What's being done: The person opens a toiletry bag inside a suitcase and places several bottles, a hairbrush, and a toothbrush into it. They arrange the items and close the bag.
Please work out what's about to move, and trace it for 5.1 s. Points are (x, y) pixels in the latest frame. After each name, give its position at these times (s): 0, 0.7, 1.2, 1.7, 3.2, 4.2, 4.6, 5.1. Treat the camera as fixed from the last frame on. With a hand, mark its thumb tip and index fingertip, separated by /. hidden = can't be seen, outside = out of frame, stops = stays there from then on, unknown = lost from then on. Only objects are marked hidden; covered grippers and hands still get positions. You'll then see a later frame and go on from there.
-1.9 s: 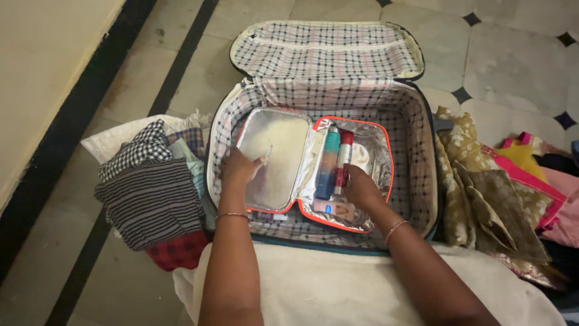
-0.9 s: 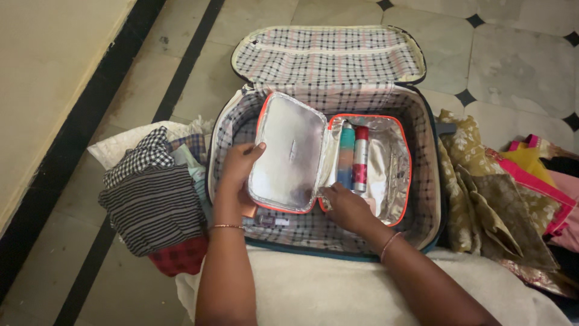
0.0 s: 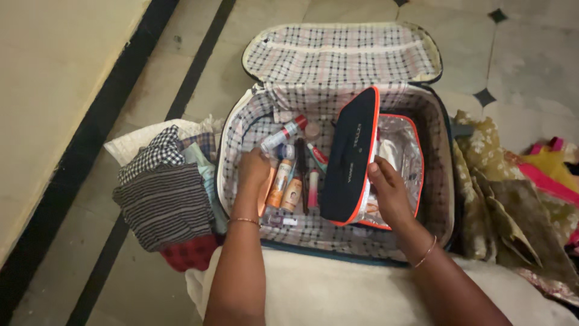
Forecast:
navy toiletry bag with orange trim: (371, 165) (375, 163) (379, 162) (374, 160) (361, 161) (380, 161) (386, 159) (387, 159)
flat orange bottle with brown cap: (266, 187) (272, 185) (310, 154) (335, 177) (397, 160) (411, 153) stops
clear bottle with red cap: (284, 133) (284, 133) (284, 133) (284, 133) (284, 133) (284, 133) (297, 128) (291, 137)
left hand: (266, 154)/(264, 154) (275, 167)/(263, 168) (276, 152)/(284, 138) (302, 146)/(318, 138) (294, 141)/(298, 128) (289, 160)/(277, 141) (284, 161)/(270, 140) (287, 162)/(278, 162)
right hand: (372, 166)/(366, 158) (341, 191)/(354, 159) (342, 197)/(344, 175) (332, 208)/(327, 191) (387, 182)/(392, 178) (355, 190)/(366, 160) (349, 192)/(363, 160) (346, 193)/(360, 162)

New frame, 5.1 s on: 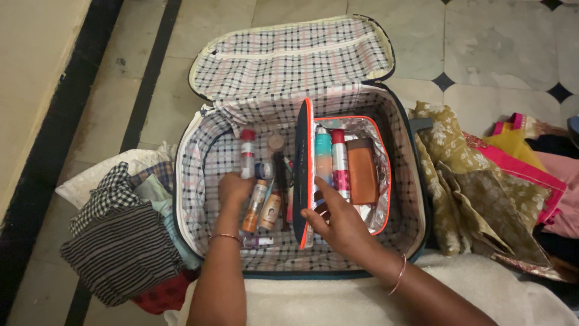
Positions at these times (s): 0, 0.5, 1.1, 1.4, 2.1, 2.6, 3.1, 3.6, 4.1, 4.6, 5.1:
clear bottle with red cap: (247, 156) (259, 124) (343, 171) (387, 142) (351, 167) (345, 169) (338, 167) stops
white and orange talc bottle: (255, 206) (255, 206) (255, 206) (255, 206) (255, 206) (255, 206) (255, 206) (254, 202) (275, 186) (293, 208) (307, 209)
left hand: (253, 177)/(244, 178) (262, 167)/(267, 151) (310, 211)/(305, 180) (299, 192)/(291, 180) (298, 190)/(297, 179) (302, 192)/(303, 177) (263, 166)/(265, 155) (263, 196)/(253, 184) (266, 181)/(272, 151) (291, 213)/(300, 184) (306, 225)/(312, 192)
right hand: (304, 215)/(317, 178) (302, 212)/(308, 179) (335, 185)/(327, 174) (370, 166)/(377, 151) (349, 184)/(367, 180) (345, 177)/(360, 173) (328, 187)/(332, 166) (314, 198)/(329, 168) (310, 207)/(310, 184) (302, 227)/(307, 192) (300, 222)/(307, 190)

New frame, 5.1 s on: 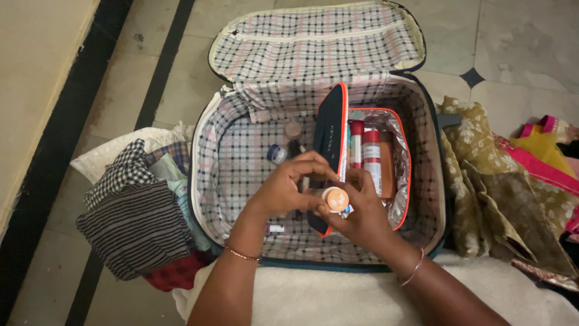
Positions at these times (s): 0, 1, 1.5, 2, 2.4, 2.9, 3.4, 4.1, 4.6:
white and orange talc bottle: (333, 200) (335, 200) (335, 201) (334, 198) (336, 202) (326, 202) (327, 208) (352, 204) (354, 208)
left hand: (327, 216)/(336, 183) (341, 217)/(338, 186) (336, 214)/(351, 190) (343, 233)/(352, 182) (333, 210)/(342, 180) (334, 202)/(338, 175) (339, 190)/(335, 169) (342, 178)/(345, 159) (335, 173)/(340, 167)
right hand: (320, 212)/(328, 180) (326, 215)/(331, 179) (326, 213)/(328, 181) (323, 215)/(328, 182) (328, 213)/(325, 179) (321, 215)/(328, 187) (329, 209)/(324, 188) (360, 184)/(339, 192) (360, 179)/(335, 190)

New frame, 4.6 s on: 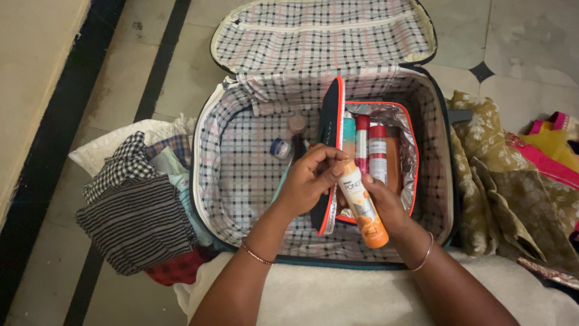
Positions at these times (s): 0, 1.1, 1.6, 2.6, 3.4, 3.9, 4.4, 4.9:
white and orange talc bottle: (362, 205) (345, 200) (352, 197) (396, 142) (360, 165) stops
left hand: (343, 168)/(348, 162) (339, 165)/(334, 161) (337, 168)/(334, 161) (334, 165)/(329, 161) (333, 165)/(328, 160) (333, 165)/(333, 160) (295, 157)/(297, 152) (276, 159)/(276, 145)
right hand: (367, 174)/(341, 185) (354, 179)/(338, 194) (352, 203)/(343, 191) (393, 143)/(410, 125) (360, 166)/(371, 138) (360, 164)/(368, 147) (327, 211)/(341, 162) (326, 212)/(339, 162)

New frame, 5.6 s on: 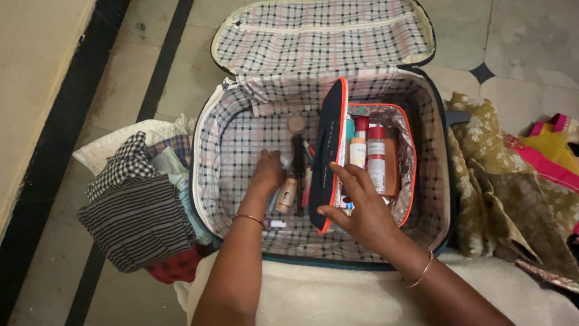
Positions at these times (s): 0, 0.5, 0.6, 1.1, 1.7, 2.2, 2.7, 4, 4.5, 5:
small white jar with blue lid: (283, 160) (292, 128) (292, 131) (334, 180) (349, 188) (364, 187) hidden hidden hidden hidden
left hand: (287, 175)/(279, 150) (295, 140)/(288, 126) (289, 140)/(292, 125) (324, 194)/(336, 159) (333, 184)/(337, 167) (331, 171)/(325, 167) (331, 172)/(327, 167) (308, 149)/(310, 139) (304, 182)/(305, 165) (304, 197)/(313, 163)
right hand: (320, 213)/(333, 164) (318, 216)/(336, 161) (319, 217)/(336, 162) (321, 213)/(344, 158) (336, 199)/(344, 170) (356, 200)/(357, 179) (378, 203)/(374, 194) (347, 182)/(356, 167) (343, 187)/(355, 163) (341, 188)/(352, 164)

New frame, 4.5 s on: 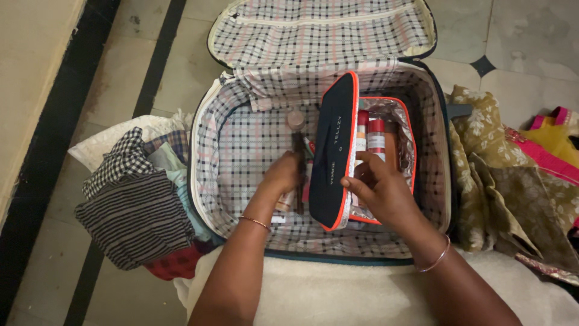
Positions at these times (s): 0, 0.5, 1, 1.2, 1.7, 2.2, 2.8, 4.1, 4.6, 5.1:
small pink and white tube: (306, 186) hidden hidden hidden (313, 164) (297, 112) (365, 151) (398, 151) (393, 140) (393, 140)
left hand: (304, 178)/(304, 161) (304, 194)/(313, 159) (306, 189)/(312, 161) (306, 182)/(311, 162) (307, 172)/(310, 158) (289, 134)/(288, 124) (330, 169)/(333, 145) (343, 182)/(343, 155) (329, 166)/(339, 157) (294, 157)/(298, 146)
right hand: (343, 182)/(355, 159) (341, 183)/(352, 159) (341, 184)/(352, 160) (340, 185)/(352, 160) (339, 184)/(350, 159) (338, 185)/(350, 160) (350, 180)/(362, 140) (391, 159)/(412, 140) (384, 150)/(388, 137) (360, 172)/(377, 133)

